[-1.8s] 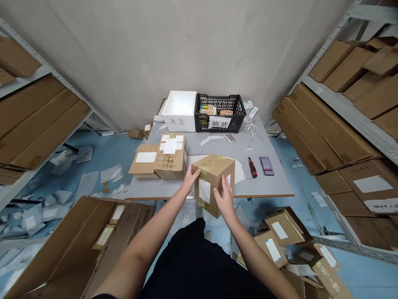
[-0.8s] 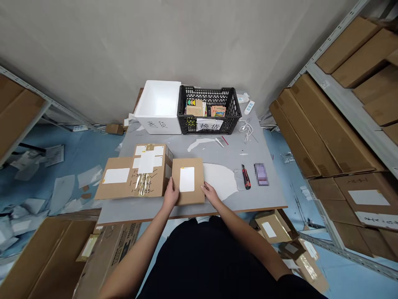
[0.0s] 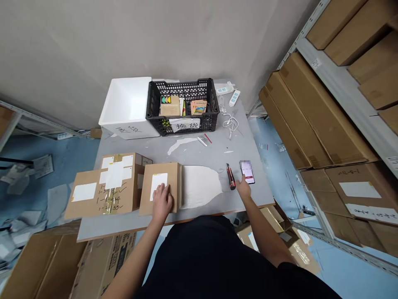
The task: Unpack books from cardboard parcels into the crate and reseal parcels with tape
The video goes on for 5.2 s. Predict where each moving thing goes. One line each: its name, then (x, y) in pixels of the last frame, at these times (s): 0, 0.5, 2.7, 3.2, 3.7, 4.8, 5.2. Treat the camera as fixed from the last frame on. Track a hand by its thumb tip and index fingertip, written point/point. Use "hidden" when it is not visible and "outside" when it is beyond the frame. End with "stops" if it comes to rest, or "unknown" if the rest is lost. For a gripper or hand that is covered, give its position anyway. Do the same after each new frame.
small taped cardboard parcel with white labels: (161, 187) (162, 186) (184, 181) (191, 179) (192, 175) (189, 177) (188, 171)
left hand: (169, 194)/(169, 186) (167, 198)/(166, 189) (154, 195)/(157, 188) (170, 192)/(165, 181) unknown
right hand: (238, 180)/(245, 175) (238, 178)/(245, 174) (210, 167)/(207, 169) unknown

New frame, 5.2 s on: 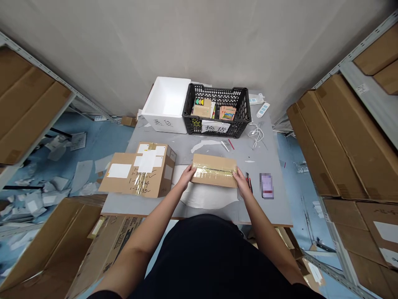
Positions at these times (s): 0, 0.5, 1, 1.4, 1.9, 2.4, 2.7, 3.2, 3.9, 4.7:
small taped cardboard parcel with white labels: (215, 171) (213, 183) (213, 178) (212, 182) (212, 180) (212, 182) stops
red and black utility knife: (249, 184) (249, 184) (249, 184) (249, 184) (249, 184) (249, 184) (249, 184) (249, 184) (248, 185) (214, 180)
left hand: (196, 167)/(197, 164) (189, 177)/(192, 176) (187, 170)/(192, 171) (190, 179)/(192, 173) (192, 181)/(191, 173) (193, 183)/(191, 177) (193, 186)/(190, 180) (194, 188)/(189, 182) (194, 191)/(189, 185) (196, 198)/(196, 191)
right hand: (235, 173)/(234, 166) (237, 183)/(235, 178) (243, 176)/(239, 171) (237, 183)/(237, 176) (234, 181)/(234, 174) (231, 185)/(233, 175) (230, 190)/(234, 179) unknown

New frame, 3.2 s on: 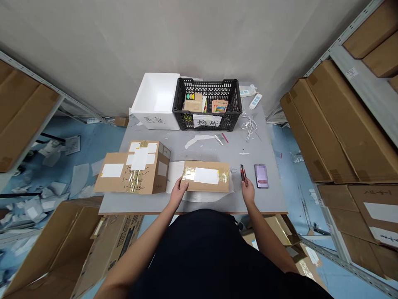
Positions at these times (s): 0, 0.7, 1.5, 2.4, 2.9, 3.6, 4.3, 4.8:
red and black utility knife: (241, 176) (242, 176) (206, 172) (191, 173) (192, 174) (193, 175) (199, 175) (208, 176)
left hand: (187, 183)/(183, 176) (187, 185)/(183, 180) (189, 191)/(189, 185) (191, 191)/(192, 182) stops

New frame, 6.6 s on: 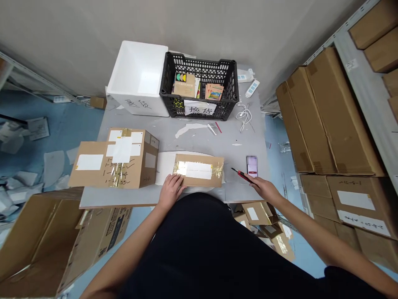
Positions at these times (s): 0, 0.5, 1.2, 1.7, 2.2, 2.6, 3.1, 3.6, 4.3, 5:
red and black utility knife: (245, 177) (235, 180) (234, 176) (233, 176) (234, 177) (233, 177) (233, 183) (233, 189) (233, 188) (230, 191)
left hand: (185, 187)/(185, 178) (192, 177)/(192, 163) (199, 171)/(199, 157) stops
right hand: (253, 185)/(244, 175) (236, 188)/(236, 178) (235, 181)/(234, 171) (235, 182)/(234, 172) (236, 183)/(234, 174) (235, 184)/(234, 174) (235, 190)/(233, 179) (235, 196)/(233, 184) (234, 195)/(234, 184) (232, 200)/(231, 186)

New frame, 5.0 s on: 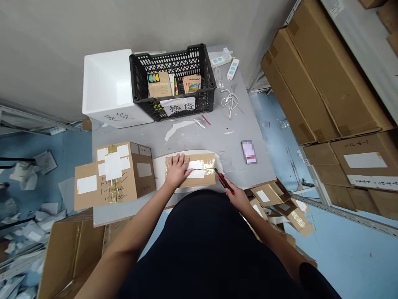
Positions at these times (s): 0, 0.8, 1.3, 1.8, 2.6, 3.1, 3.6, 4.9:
red and black utility knife: (225, 183) (231, 184) (220, 170) (218, 162) (214, 149) (223, 166) (225, 165) (228, 176)
left hand: (192, 170)/(189, 158) (191, 169)/(190, 158) (180, 167)/(177, 156) (185, 180)/(184, 180) (177, 177)/(165, 166) (192, 174)/(188, 160) (192, 179)/(191, 164) (193, 175)/(191, 161)
right hand: (227, 190)/(225, 177) (230, 193)/(232, 181) (221, 173)/(221, 171) unknown

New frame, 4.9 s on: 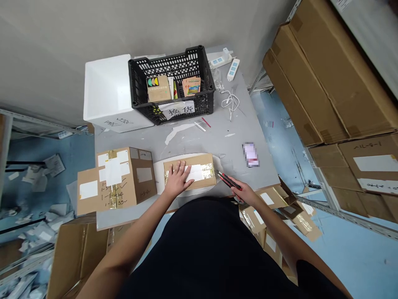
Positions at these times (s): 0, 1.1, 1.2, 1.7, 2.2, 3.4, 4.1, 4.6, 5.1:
red and black utility knife: (228, 181) (229, 180) (228, 179) (225, 178) (226, 178) (224, 182) (224, 187) (223, 178) (223, 188)
right hand: (231, 188)/(229, 176) (230, 187)/(229, 176) (230, 186)/(229, 175) (226, 184)/(227, 173) (226, 182)/(227, 172) (225, 190)/(225, 178) (226, 197)/(225, 183) (224, 187)/(226, 175) (225, 196)/(225, 183)

